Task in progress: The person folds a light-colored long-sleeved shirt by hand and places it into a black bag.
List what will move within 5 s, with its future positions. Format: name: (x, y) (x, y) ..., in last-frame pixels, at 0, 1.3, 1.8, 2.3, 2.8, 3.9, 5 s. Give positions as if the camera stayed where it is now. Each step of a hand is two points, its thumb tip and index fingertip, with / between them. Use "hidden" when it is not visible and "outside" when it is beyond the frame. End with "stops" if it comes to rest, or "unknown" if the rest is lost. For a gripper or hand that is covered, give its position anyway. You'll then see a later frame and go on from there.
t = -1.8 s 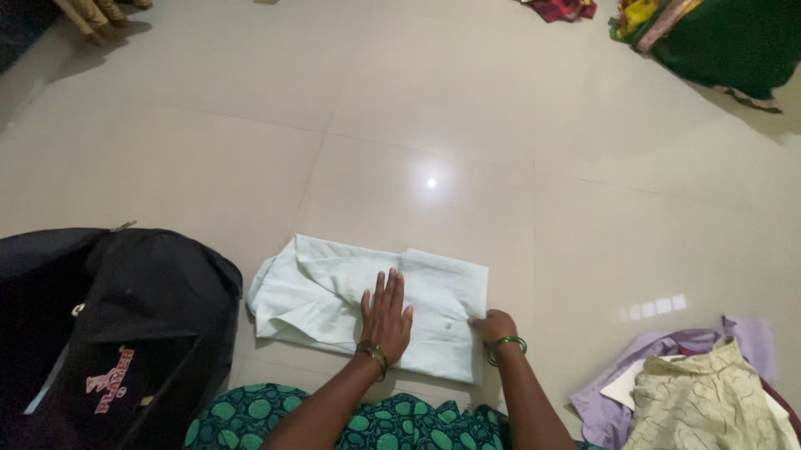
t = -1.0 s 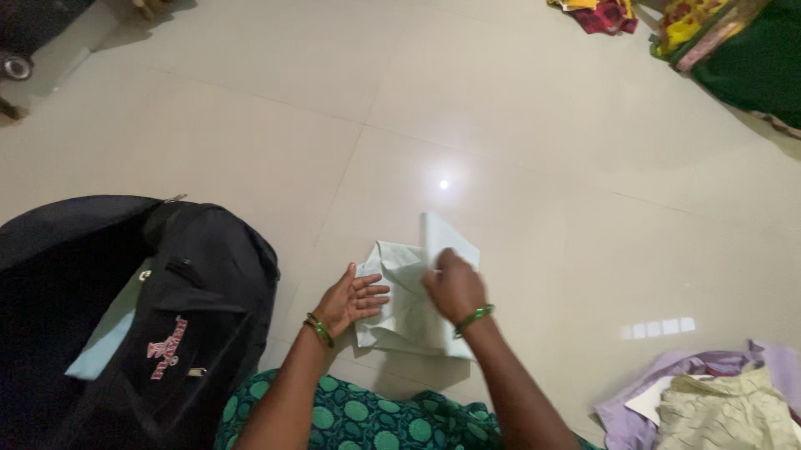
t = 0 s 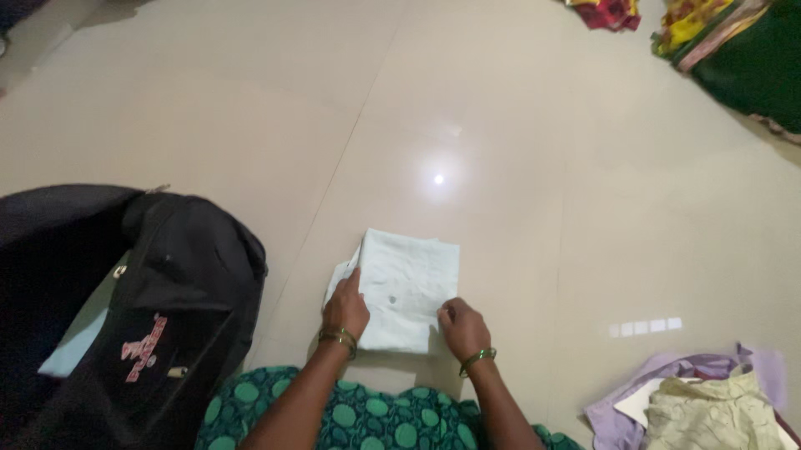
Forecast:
pale mint collared shirt: (400, 291) (391, 296) (399, 282) (429, 301) stops
left hand: (362, 297)/(356, 268) (381, 289)/(367, 268) (359, 272)/(372, 275) (387, 268)/(385, 251) (373, 305)/(365, 300) (385, 314)/(378, 317) (389, 259)/(383, 263)
right hand: (440, 310)/(446, 308) (448, 292)/(464, 285) (422, 282)/(427, 272) (414, 386)/(414, 371) (492, 312)/(498, 306) (477, 317)/(471, 326) (481, 268)/(477, 276)

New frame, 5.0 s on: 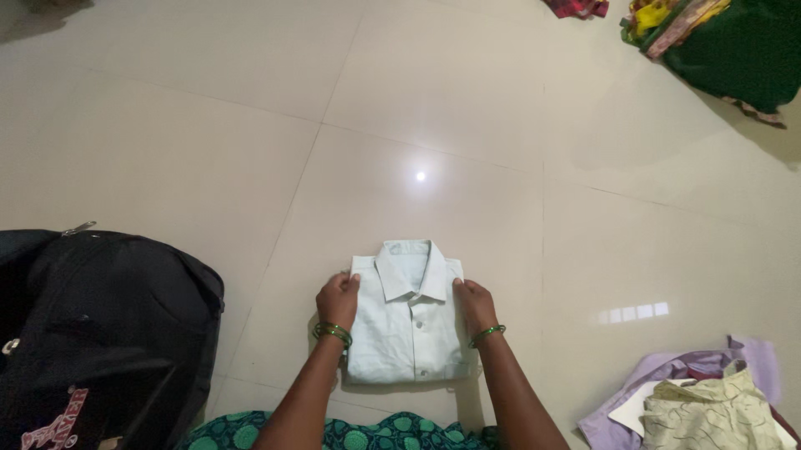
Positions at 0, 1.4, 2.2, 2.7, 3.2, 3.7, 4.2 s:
left hand: (358, 277)/(352, 281) (359, 332)/(352, 338) (349, 334)/(341, 334) (351, 334)/(343, 335) (348, 334)/(341, 331) (374, 342)/(373, 321) (413, 382)/(425, 351)
right hand: (456, 279)/(453, 287) (451, 332)/(457, 330) (451, 336)/(458, 340) (451, 339)/(456, 342) (455, 331)/(453, 339) (453, 325)/(457, 335) (452, 321)/(458, 325)

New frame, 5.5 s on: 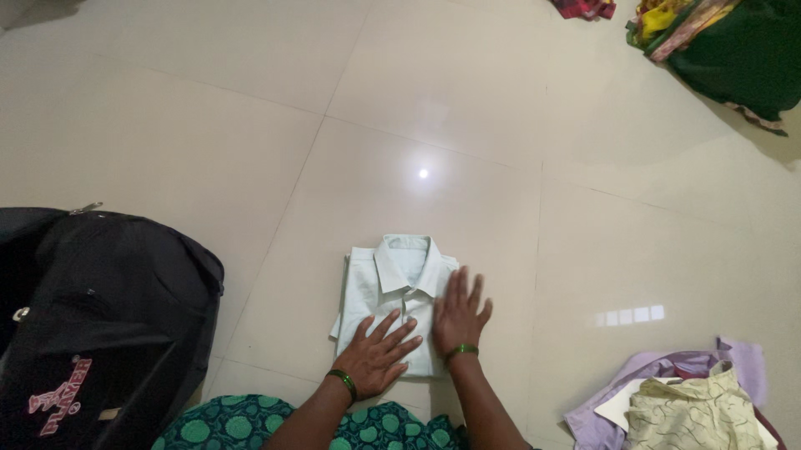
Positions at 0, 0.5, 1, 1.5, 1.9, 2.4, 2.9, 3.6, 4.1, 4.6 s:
left hand: (405, 366)/(419, 335) (406, 366)/(418, 335) (405, 365)/(418, 334) (400, 344)/(402, 329) (353, 332)/(339, 322) (351, 327)/(342, 331) (350, 326)/(343, 329) (350, 324)/(345, 324) (348, 322)/(342, 322) (353, 318)/(347, 317)
right hand: (439, 300)/(455, 273) (428, 292)/(440, 271) (426, 298)/(446, 272) (427, 298)/(448, 272) (428, 302)/(449, 274) (426, 301)/(447, 273) (463, 330)/(470, 320) (444, 343)/(454, 329) (436, 343)/(446, 327) (430, 347)/(439, 329)

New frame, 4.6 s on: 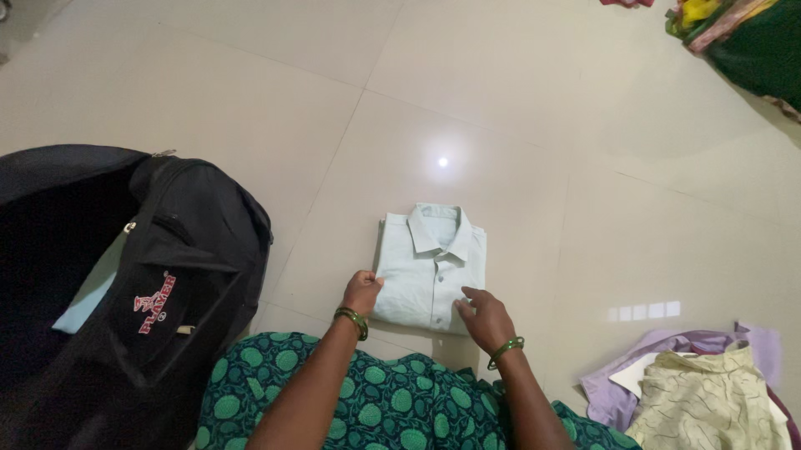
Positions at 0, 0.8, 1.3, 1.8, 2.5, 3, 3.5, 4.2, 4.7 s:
left hand: (383, 279)/(377, 278) (380, 278)/(383, 270) (374, 299)/(379, 281) (373, 291)/(381, 281) (377, 268)/(381, 263) (399, 242)/(398, 224) (400, 248)/(398, 219) (405, 252)/(408, 245) (442, 282)/(404, 238)
right hand: (458, 303)/(466, 289) (390, 272)/(389, 247) (375, 251)/(383, 225) (373, 246)/(385, 218) (381, 265)/(384, 238) (376, 276)/(384, 246) (369, 337)/(370, 304) (431, 284)/(459, 261) (441, 284)/(458, 261)

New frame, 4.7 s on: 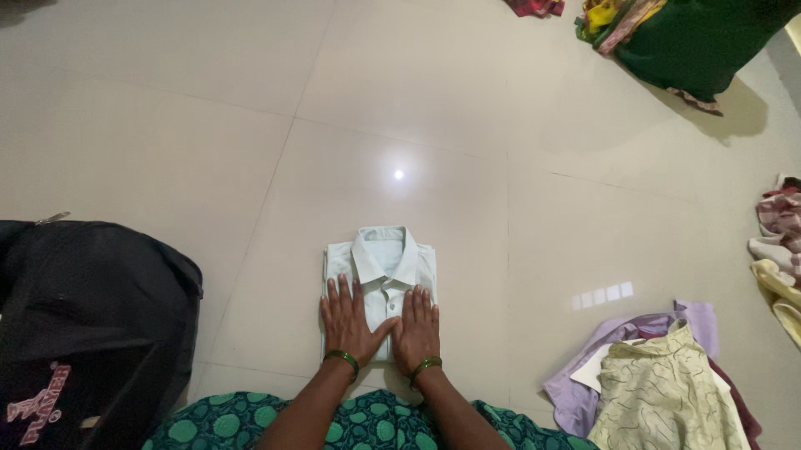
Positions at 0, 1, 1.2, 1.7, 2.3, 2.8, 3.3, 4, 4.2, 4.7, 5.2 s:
pale mint collared shirt: (380, 297) (380, 297) (380, 297) (380, 297) (380, 297) (380, 297) (376, 304) (378, 314) (376, 313) (380, 327) (308, 374)
left hand: (396, 318)/(351, 277) (395, 320)/(354, 277) (395, 321)/(354, 279) (396, 319)/(354, 276) (388, 343)/(352, 291) (363, 342)/(332, 301) (336, 317)/(325, 303) (335, 311)/(320, 310) (333, 310)/(320, 308) (334, 326)/(351, 301) (311, 447)/(314, 422)
right hand: (398, 318)/(413, 291) (412, 281)/(423, 253) (411, 279)/(425, 247) (413, 284)/(432, 256) (410, 332)/(429, 301) (411, 331)/(428, 298) (425, 312)/(439, 300) (422, 311)/(430, 309) (420, 308)/(428, 303) (415, 325)/(422, 291) (318, 444)/(317, 386)

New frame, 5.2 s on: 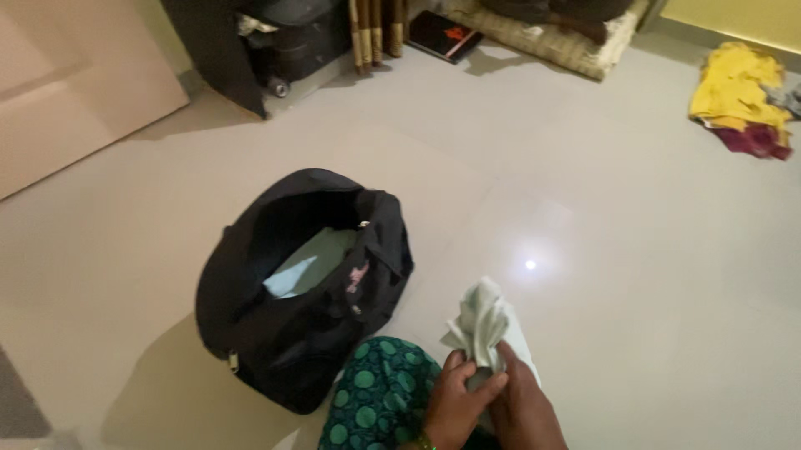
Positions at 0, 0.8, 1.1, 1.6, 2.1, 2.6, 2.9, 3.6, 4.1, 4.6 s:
pale mint collared shirt: (491, 335) (319, 267) (344, 239) (354, 297) (350, 300) (348, 299) (346, 295) (340, 290) (336, 292) (331, 280)
black duffel bag: (304, 285) (304, 285) (341, 306) (341, 327) (336, 331) (329, 329) (329, 326) (315, 320) (312, 316) (305, 300)
left hand: (500, 371)/(495, 364) (274, 261)/(285, 265) (324, 221)/(325, 223) (337, 289)/(340, 289) (339, 285)/(343, 286) (320, 273)/(323, 261) (353, 280)/(349, 250) (347, 297)/(319, 261) (334, 338)/(306, 277) (323, 339)/(316, 282)
right hand: (490, 383)/(504, 340) (408, 294)/(406, 254) (363, 324)/(334, 306) (394, 363)/(378, 350) (387, 365)/(376, 356) (382, 360)/(372, 353) (382, 359)/(372, 349) (375, 358)/(365, 346) (375, 358)/(365, 344) (363, 337)/(347, 313)

